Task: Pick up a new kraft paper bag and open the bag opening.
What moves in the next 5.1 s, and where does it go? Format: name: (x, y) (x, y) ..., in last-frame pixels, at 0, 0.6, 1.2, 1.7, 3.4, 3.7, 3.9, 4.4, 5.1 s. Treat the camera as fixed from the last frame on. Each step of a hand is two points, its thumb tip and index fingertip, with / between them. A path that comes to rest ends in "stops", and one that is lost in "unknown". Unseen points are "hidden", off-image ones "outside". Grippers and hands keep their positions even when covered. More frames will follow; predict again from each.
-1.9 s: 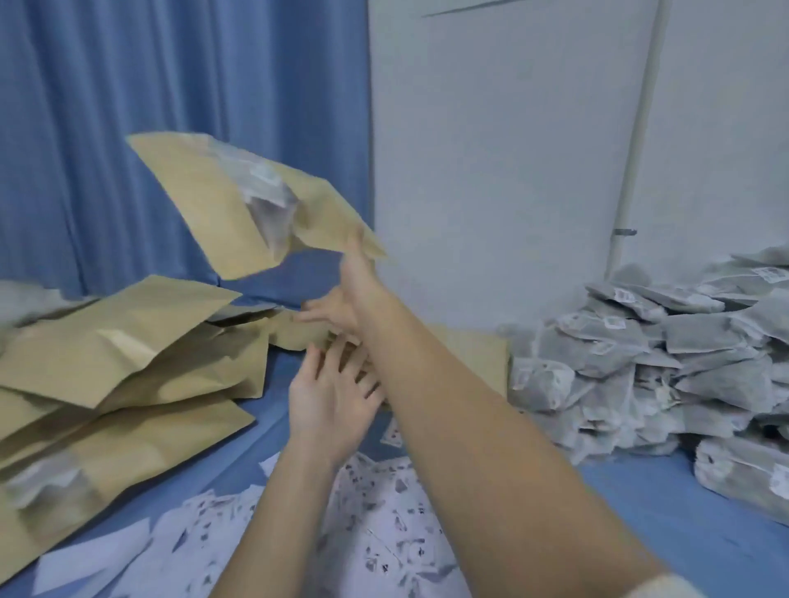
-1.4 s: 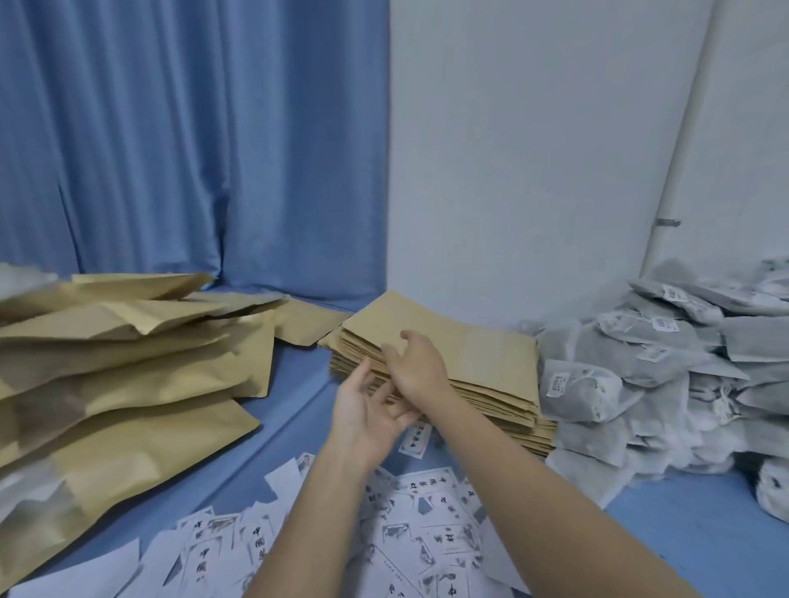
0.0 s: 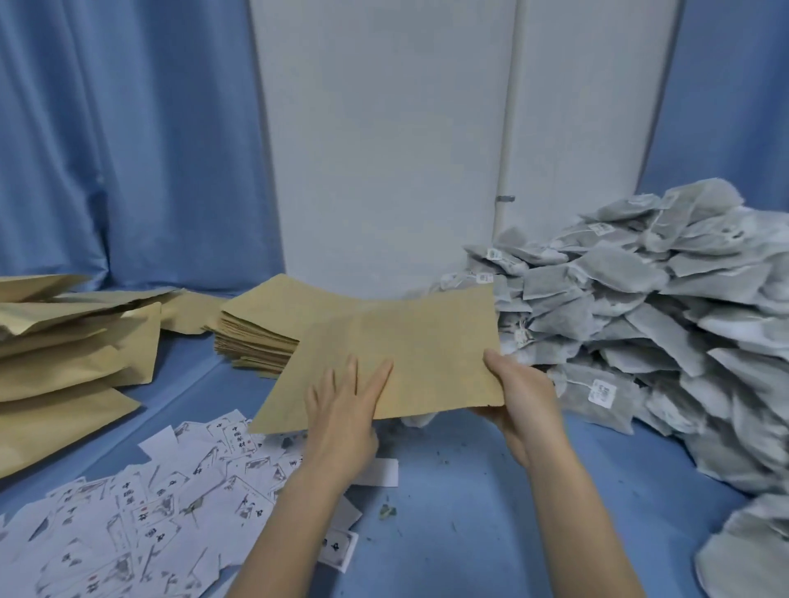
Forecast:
kraft paper bag with window: (388, 358) (363, 389) (373, 380) (385, 371) (455, 395) (459, 426) (475, 461) (474, 471) (462, 467)
small white sachet: hidden hidden hidden hidden hidden hidden outside (744, 559) hidden
left hand: (358, 421)/(385, 350) (441, 353)/(418, 340) (426, 340)/(444, 355) (444, 355)/(458, 386) (535, 443)/(561, 333) (537, 467)/(560, 374) (539, 495)/(561, 405) (543, 506)/(563, 415) (552, 492)/(550, 399)
right hand: (481, 355)/(469, 371) (447, 376)/(439, 395) (434, 377)/(424, 381) (449, 378)/(443, 393) unknown

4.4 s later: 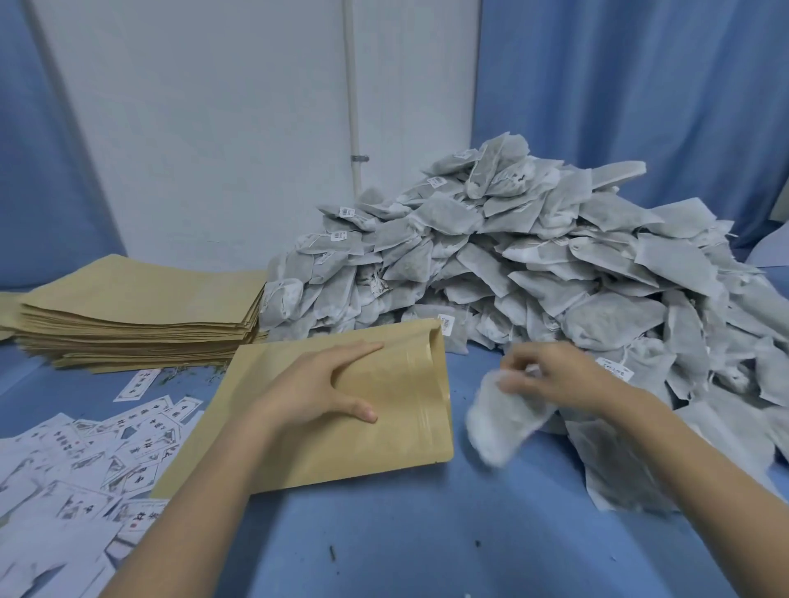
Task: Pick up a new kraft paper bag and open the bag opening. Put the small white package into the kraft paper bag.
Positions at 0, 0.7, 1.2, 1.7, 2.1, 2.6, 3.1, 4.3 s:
kraft paper bag with window: (323, 409) (315, 407) (312, 395) (297, 379) (293, 378) (303, 377) (327, 375) (321, 371)
left hand: (376, 421)/(386, 342) (384, 409)/(382, 332) (380, 390)/(369, 320) (372, 370)/(355, 307) (366, 361)/(347, 305) (376, 360)/(358, 306) (395, 372)/(386, 310) (384, 361)/(374, 303)
right hand: (497, 383)/(500, 378) (505, 396)/(481, 384) (462, 320)/(468, 320) (450, 315)/(454, 314) (449, 316)/(465, 308) (399, 347)/(379, 345) (394, 341)/(386, 341) (405, 349)/(390, 340)

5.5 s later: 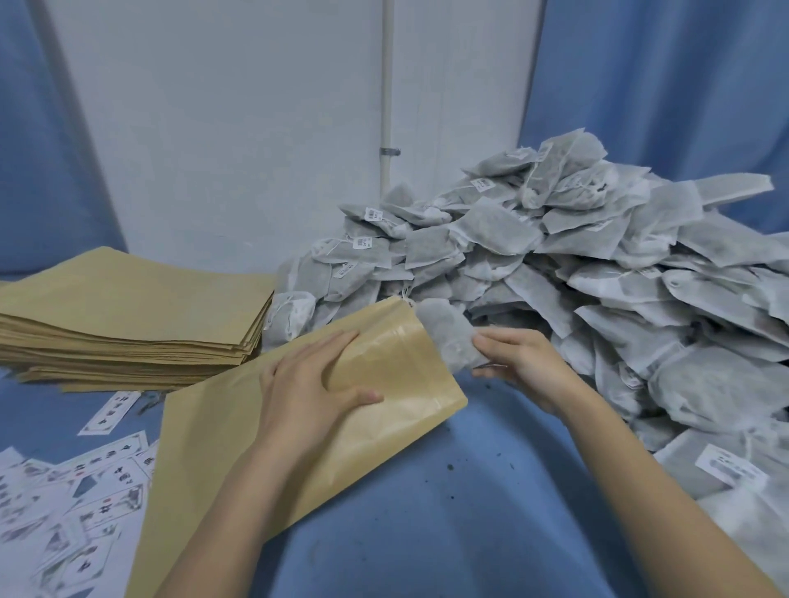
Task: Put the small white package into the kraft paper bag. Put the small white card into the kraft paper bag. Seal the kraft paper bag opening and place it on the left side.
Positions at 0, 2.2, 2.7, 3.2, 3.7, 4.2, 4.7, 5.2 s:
kraft paper bag with window: (290, 432) (296, 459) (19, 501) outside outside outside (101, 362) (159, 315)
small white card: hidden hidden hidden hidden (156, 499) (83, 456) hidden hidden
left hand: (384, 391)/(358, 324) (476, 422)/(472, 376) (319, 412)/(300, 332) outside/(12, 426) outside/(10, 427) outside outside/(71, 143) (78, 147)/(82, 160)

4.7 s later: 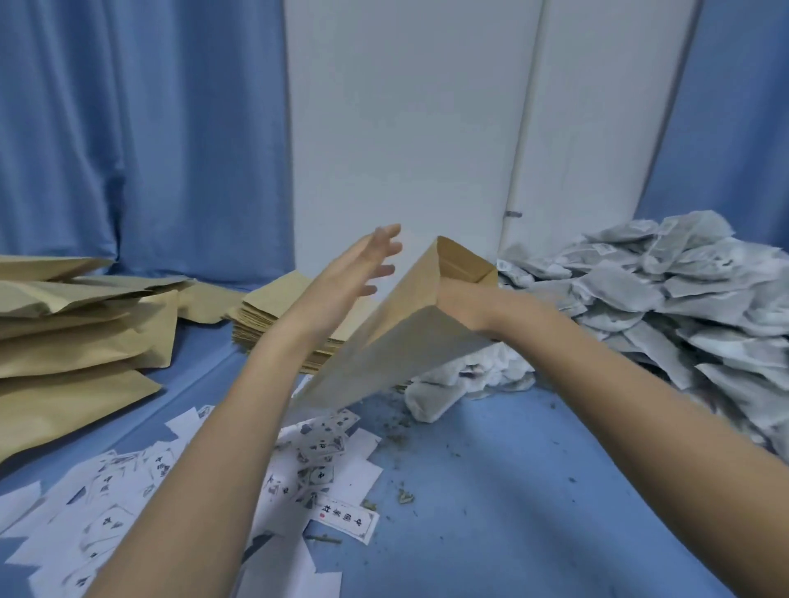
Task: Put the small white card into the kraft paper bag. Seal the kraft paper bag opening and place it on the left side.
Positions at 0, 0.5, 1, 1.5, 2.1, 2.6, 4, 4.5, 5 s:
kraft paper bag with window: (388, 339) (447, 318) (500, 402) (504, 403) (480, 394) (477, 390) (481, 395) (446, 379) (444, 365)
left hand: (399, 228)/(413, 225) (446, 234)/(453, 241) (454, 261)/(462, 269) (450, 252)/(447, 289) (423, 251)/(403, 296) (418, 250)/(392, 299) (424, 252)/(421, 275) (385, 246)/(366, 290) (392, 329)/(409, 338)
right hand: (407, 314)/(400, 315) (474, 236)/(492, 266) (530, 278)/(536, 242) (466, 264)/(483, 268) (458, 273)/(515, 248) (487, 274)/(535, 261) (512, 221)/(562, 268) (539, 336)/(516, 330) (511, 354)/(496, 343)

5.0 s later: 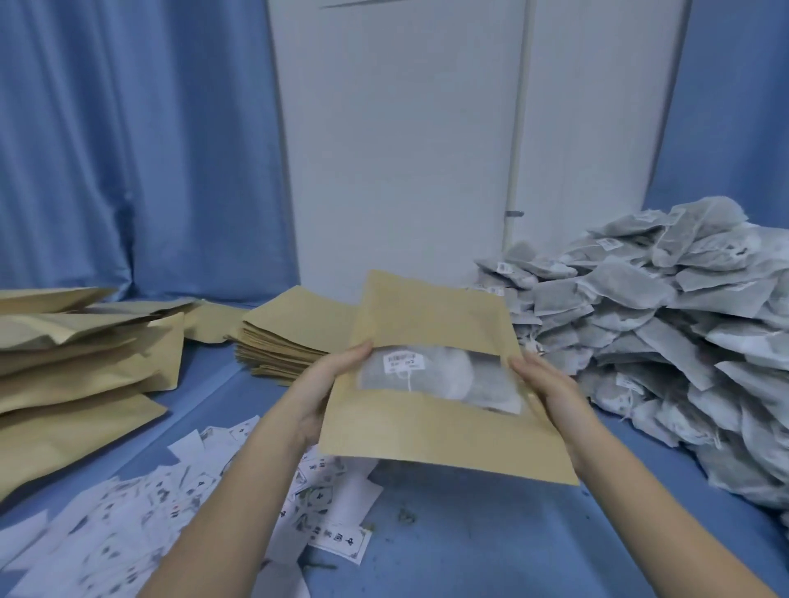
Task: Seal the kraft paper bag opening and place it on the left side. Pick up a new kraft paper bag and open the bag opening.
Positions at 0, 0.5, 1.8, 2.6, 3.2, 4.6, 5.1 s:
kraft paper bag with window: (441, 376) (30, 234) (117, 361) stops
kraft paper bag with window: (306, 321) (306, 321) (259, 308) (368, 402) (385, 390) (447, 381) (492, 383)
left hand: (377, 344)/(395, 354) (185, 307)/(232, 306) (304, 342)/(302, 334) (365, 477)/(356, 385) (445, 372)/(420, 372) (482, 439)/(491, 422) unknown
right hand: (506, 364)/(490, 352) (197, 210)/(198, 240) (308, 368)/(300, 347) (447, 371)/(440, 372) (443, 403)/(440, 412) (493, 386)/(493, 398) unknown

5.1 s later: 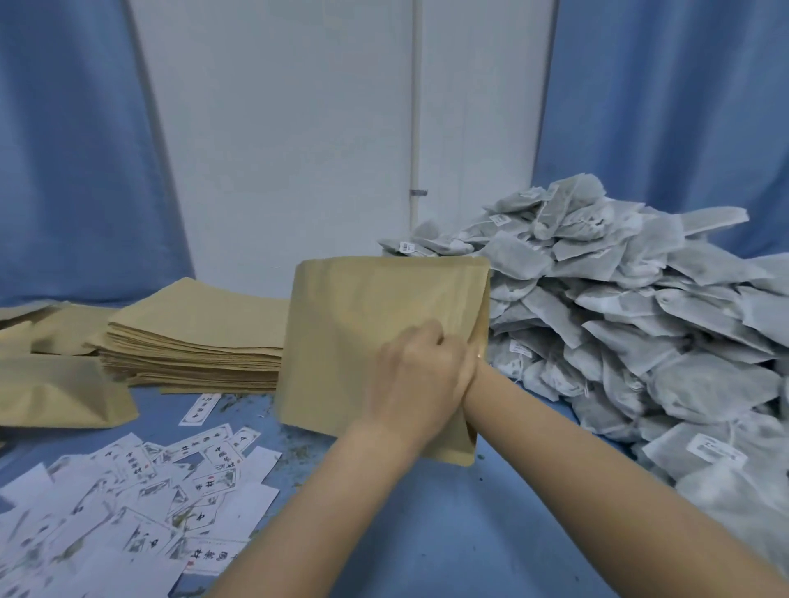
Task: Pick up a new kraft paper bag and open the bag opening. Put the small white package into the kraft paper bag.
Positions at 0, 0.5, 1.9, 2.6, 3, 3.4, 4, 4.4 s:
kraft paper bag with window: (349, 369) (385, 365) (400, 367) (369, 344) (373, 332) (358, 329) (358, 332) (366, 333)
small white sachet: (517, 256) (517, 256) (517, 256) (481, 268) hidden hidden hidden hidden
small white sachet: hidden hidden hidden hidden (464, 262) (458, 271) (482, 264) (448, 272)

